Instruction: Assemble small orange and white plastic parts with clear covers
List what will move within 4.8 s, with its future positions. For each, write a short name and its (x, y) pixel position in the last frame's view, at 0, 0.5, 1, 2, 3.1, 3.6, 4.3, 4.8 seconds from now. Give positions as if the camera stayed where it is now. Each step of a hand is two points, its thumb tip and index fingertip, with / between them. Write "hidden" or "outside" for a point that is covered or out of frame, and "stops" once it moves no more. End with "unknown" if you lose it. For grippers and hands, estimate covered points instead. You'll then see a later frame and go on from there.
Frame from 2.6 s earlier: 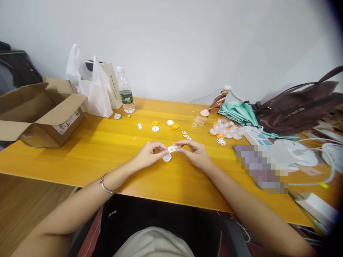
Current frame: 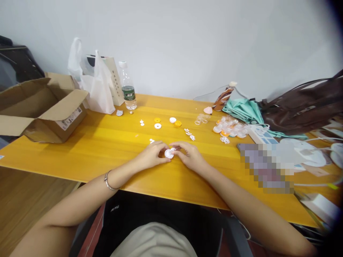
round white and orange plastic base: (169, 154) (169, 155) (170, 150) (170, 142) (173, 142) (170, 142) (170, 145) (171, 147)
bunch of small white dice: (173, 151) (170, 152) (170, 147) (172, 138) (175, 138) (174, 137) (170, 137) (166, 142)
clear plastic dome cover: (200, 116) (200, 116) (200, 116) (200, 121) (176, 135) (175, 136) (170, 137) (165, 141)
left hand: (171, 160)/(170, 153) (172, 159)/(170, 154) (173, 156)/(172, 148) (172, 146)/(172, 137) (174, 146)/(174, 139) (173, 147)/(173, 140) (166, 138)/(169, 126) (171, 143)/(161, 140)
right hand: (173, 151)/(169, 148) (170, 153)/(168, 154) (174, 150)/(172, 140) (201, 120)/(200, 117) (180, 138)/(178, 131) (176, 141)/(177, 135) (171, 146)/(167, 142) (166, 151)/(166, 143)

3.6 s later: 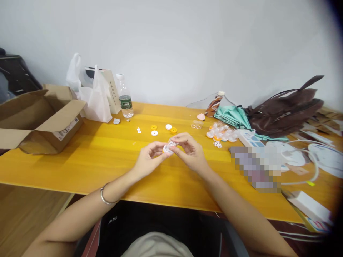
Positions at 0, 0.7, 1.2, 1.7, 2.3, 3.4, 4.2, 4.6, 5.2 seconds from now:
round white and orange plastic base: (167, 150) (167, 152) (168, 154) (168, 152) (167, 153) (166, 154) (166, 156) (165, 159) (166, 156)
bunch of small white dice: (170, 145) (166, 144) (163, 149) (165, 147) (165, 148) (162, 148) (166, 147) (165, 150) (164, 147)
clear plastic dome cover: (171, 144) (166, 145) (162, 148) (164, 147) (164, 148) (161, 147) (166, 147) stops
left hand: (170, 154)/(169, 147) (163, 146)/(165, 134) (168, 150)/(158, 147) (166, 148)/(166, 140) (165, 149)/(167, 141) (167, 149)/(161, 144) (162, 146)/(168, 140) stops
right hand: (172, 148)/(173, 143) (168, 153)/(164, 149) (163, 158)/(163, 150) (165, 156)/(164, 149) (164, 159)/(165, 150) (163, 157)/(164, 152) (167, 155)/(164, 154) (167, 155)/(164, 157) (165, 157)/(164, 153)

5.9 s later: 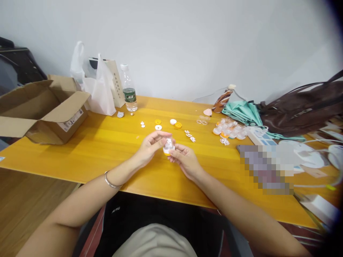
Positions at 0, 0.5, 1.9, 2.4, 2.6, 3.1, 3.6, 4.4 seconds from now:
left hand: (166, 140)/(169, 136) (167, 141)/(172, 135) (169, 142)/(172, 137) (163, 135)/(176, 133) (166, 138)/(173, 134) (168, 143)/(171, 138) (168, 143)/(172, 138) (167, 142)/(174, 136)
right hand: (169, 151)/(168, 150) (170, 150)/(168, 148) (168, 152)/(167, 154) (176, 147)/(168, 150) (173, 149)/(170, 151) (170, 150)/(168, 152) stops

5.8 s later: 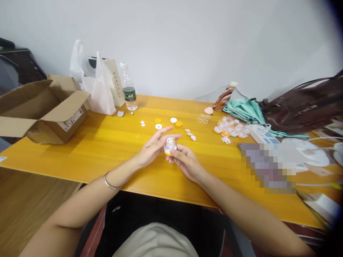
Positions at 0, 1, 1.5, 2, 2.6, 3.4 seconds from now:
round white and orange plastic base: (170, 151) (170, 152) (171, 149) (171, 146) (172, 148) (171, 144)
left hand: (166, 139)/(172, 129) (171, 144)/(175, 141) (170, 149)/(175, 142) (172, 146)/(175, 140) (171, 146)/(176, 145) (170, 140)/(174, 141)
right hand: (171, 150)/(168, 151) (170, 152)/(168, 154) (176, 148)/(168, 152) (173, 149)/(168, 149) (178, 145)/(167, 152) (172, 147)/(178, 145)

